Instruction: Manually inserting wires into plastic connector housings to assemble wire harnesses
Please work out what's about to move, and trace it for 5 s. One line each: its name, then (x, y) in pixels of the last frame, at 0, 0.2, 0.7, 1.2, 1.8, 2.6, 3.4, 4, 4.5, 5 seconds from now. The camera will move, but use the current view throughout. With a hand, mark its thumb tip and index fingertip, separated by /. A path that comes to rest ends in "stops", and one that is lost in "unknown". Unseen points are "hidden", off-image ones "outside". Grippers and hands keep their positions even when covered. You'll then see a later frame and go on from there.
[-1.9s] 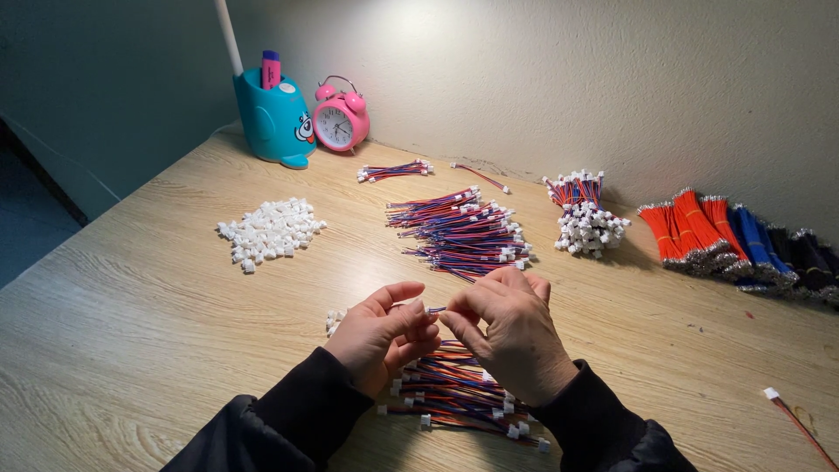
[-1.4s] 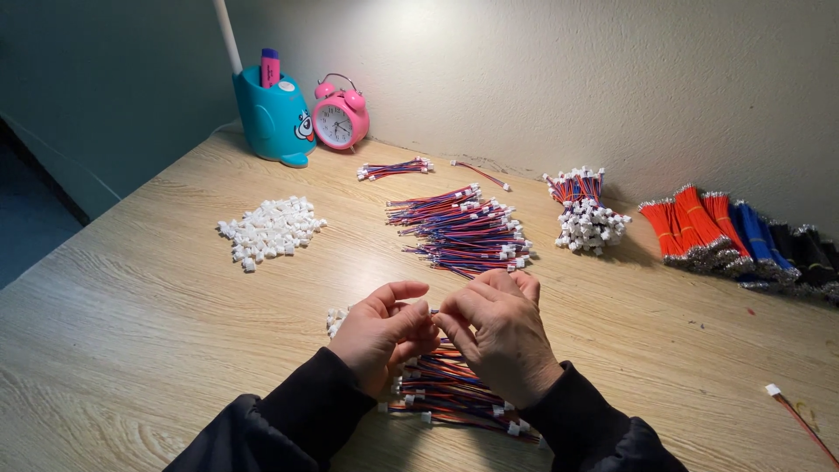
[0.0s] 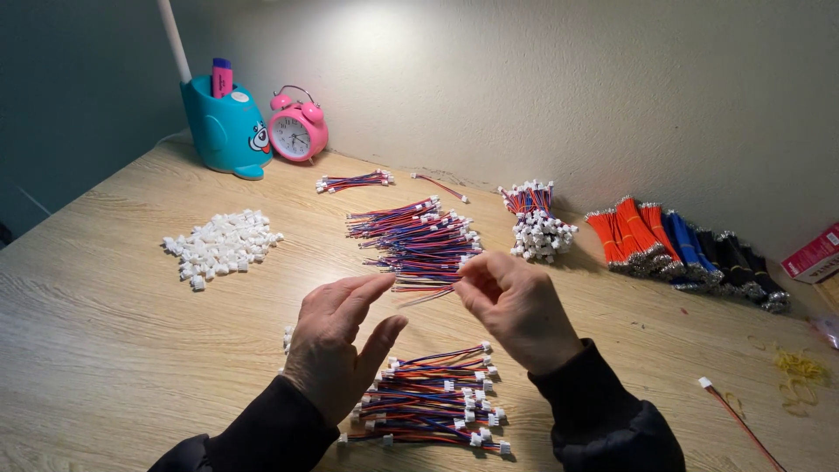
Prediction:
red, blue and black wire harness: (433, 295) (399, 322) (418, 305) (406, 325) (401, 319) (409, 327) (408, 334) (406, 330) stops
left hand: (401, 317)/(393, 278) (411, 329)/(414, 300) (375, 312)/(378, 316) (399, 325)/(398, 333) (385, 318)/(387, 325) (366, 307)/(370, 303) (323, 322)/(312, 329) (355, 299)/(364, 299) (382, 312)/(394, 311) (382, 317)/(393, 311)
right hand: (455, 287)/(458, 279) (419, 320)/(420, 311) (460, 296)/(460, 286) (410, 326)/(416, 337) (412, 319)/(412, 329) (408, 322)/(405, 325) (411, 328)/(414, 341) stops

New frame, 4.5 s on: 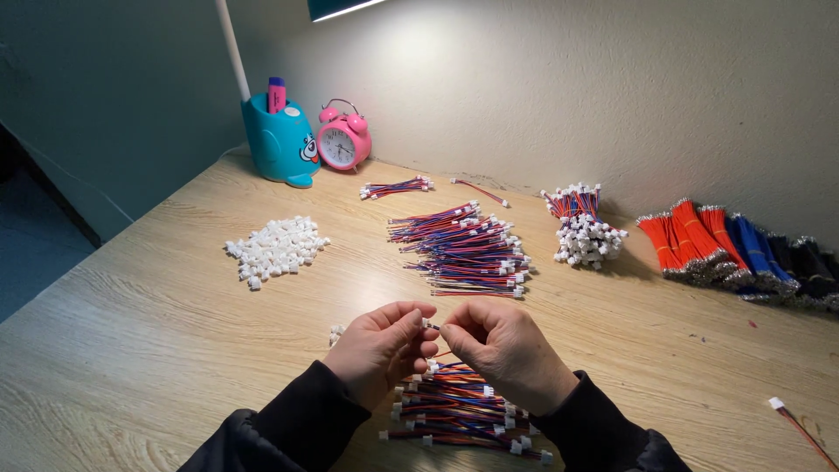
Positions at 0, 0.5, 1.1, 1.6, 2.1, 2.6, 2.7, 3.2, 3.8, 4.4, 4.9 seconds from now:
left hand: (422, 314)/(433, 313) (422, 319)/(432, 313) (429, 325)/(433, 325) (432, 328)/(432, 327) (430, 327)/(433, 322) (435, 327)/(435, 330) (434, 328)/(434, 332) (436, 329)/(436, 332) (426, 324)/(435, 321) (432, 328)/(438, 324) (432, 328)/(437, 326)

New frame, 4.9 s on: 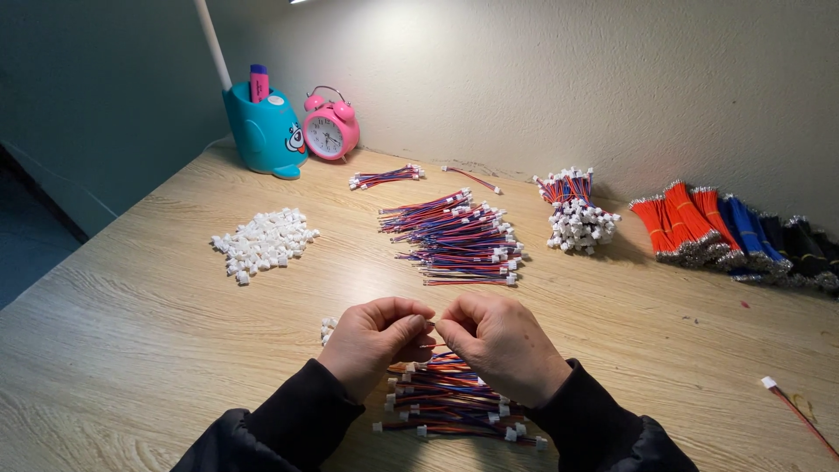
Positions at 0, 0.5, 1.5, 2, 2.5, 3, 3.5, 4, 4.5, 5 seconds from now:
red, blue and black wire harness: (435, 329) (437, 322) (437, 314) (428, 314) (469, 336) (473, 355) (473, 355) hidden hidden hidden
red, blue and black wire harness: hidden hidden hidden (469, 290) (469, 283) (484, 282) (456, 317) (433, 315) stops
left hand: (424, 318)/(430, 315) (424, 312)/(427, 307) (416, 310)/(422, 308) (417, 311)/(420, 311) (463, 387)/(453, 348) (455, 347)/(451, 318) (440, 321)/(444, 329) (427, 317)/(425, 327) (421, 316)/(416, 312) (418, 308)/(413, 311)
right hand: (441, 321)/(448, 338) (438, 314)/(433, 315) (432, 318)/(441, 321) (428, 316)/(431, 320) (503, 289)/(511, 281) (506, 290)/(508, 296) (474, 311)/(475, 316) (435, 319)/(438, 321) (442, 313)/(448, 326) (433, 316)/(436, 328)

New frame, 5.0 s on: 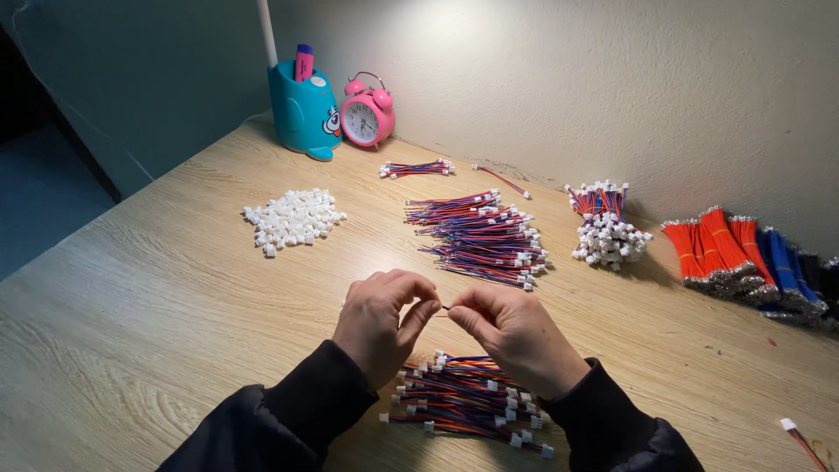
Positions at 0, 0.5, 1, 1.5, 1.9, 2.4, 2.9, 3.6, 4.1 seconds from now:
left hand: (438, 301)/(433, 304) (376, 304)/(362, 292) (382, 314)/(382, 303) (415, 297)/(412, 298) (427, 302)/(436, 304) (433, 306)/(434, 314) (428, 300)/(427, 300) (432, 304)/(433, 306) (433, 309)/(436, 312)

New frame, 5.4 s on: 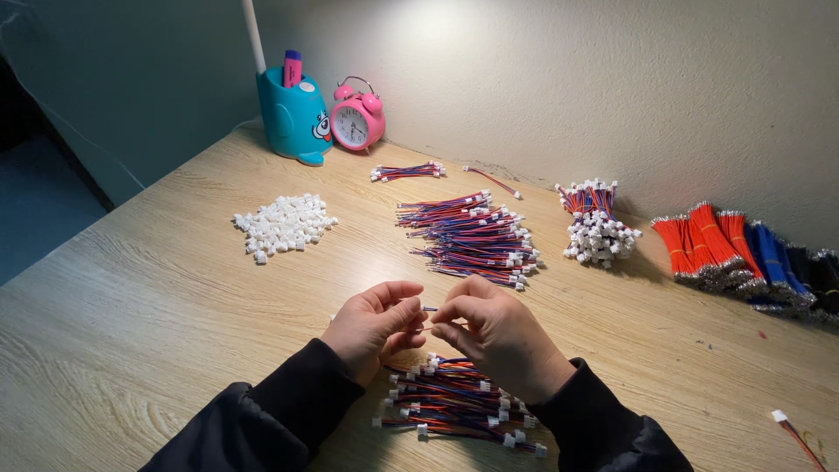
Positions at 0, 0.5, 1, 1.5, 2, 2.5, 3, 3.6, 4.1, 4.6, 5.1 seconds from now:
red, blue and black wire harness: (439, 315) (434, 310) (436, 308) (433, 313) (486, 338) (493, 359) (491, 355) (491, 355) hidden hidden hidden
red, blue and black wire harness: hidden hidden hidden hidden (475, 278) (476, 282) (503, 266) (465, 312) (460, 316) (447, 309) (444, 308)
left hand: (418, 301)/(418, 291) (419, 300)/(426, 302) (423, 300)/(429, 304) (428, 306)/(431, 308) (446, 338)/(444, 343) (472, 391)/(470, 367) (452, 314)/(451, 280) (449, 317)/(446, 333) (441, 316)/(437, 327) (433, 310)/(436, 311) (435, 309)/(434, 317)
right hand: (432, 329)/(437, 327) (428, 322)/(436, 332) (437, 313)/(448, 322) (431, 318)/(441, 326) (518, 285)/(515, 285) (511, 295)/(518, 295) (542, 275)/(535, 268) (475, 316)/(474, 289) (452, 320)/(453, 310) (455, 312)/(458, 327) (451, 316)/(455, 325)

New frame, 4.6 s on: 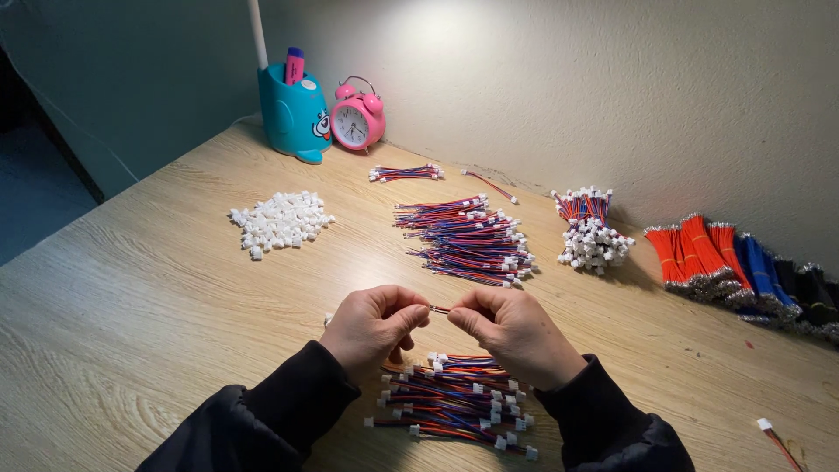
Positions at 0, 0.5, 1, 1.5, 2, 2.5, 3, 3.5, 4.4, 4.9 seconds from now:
red, blue and black wire harness: (442, 309) (439, 308) (438, 314) (446, 317) (442, 322) (439, 325) (436, 325) (436, 327) (436, 324) (433, 319)
left hand: (428, 310)/(430, 311) (430, 309)/(428, 317) (429, 312)/(428, 316) (375, 288)/(376, 286) (369, 315)/(360, 318) (421, 317)/(417, 312) (416, 317)/(416, 310) (423, 324)/(422, 318) (426, 314)/(427, 320) (426, 313)/(428, 324)

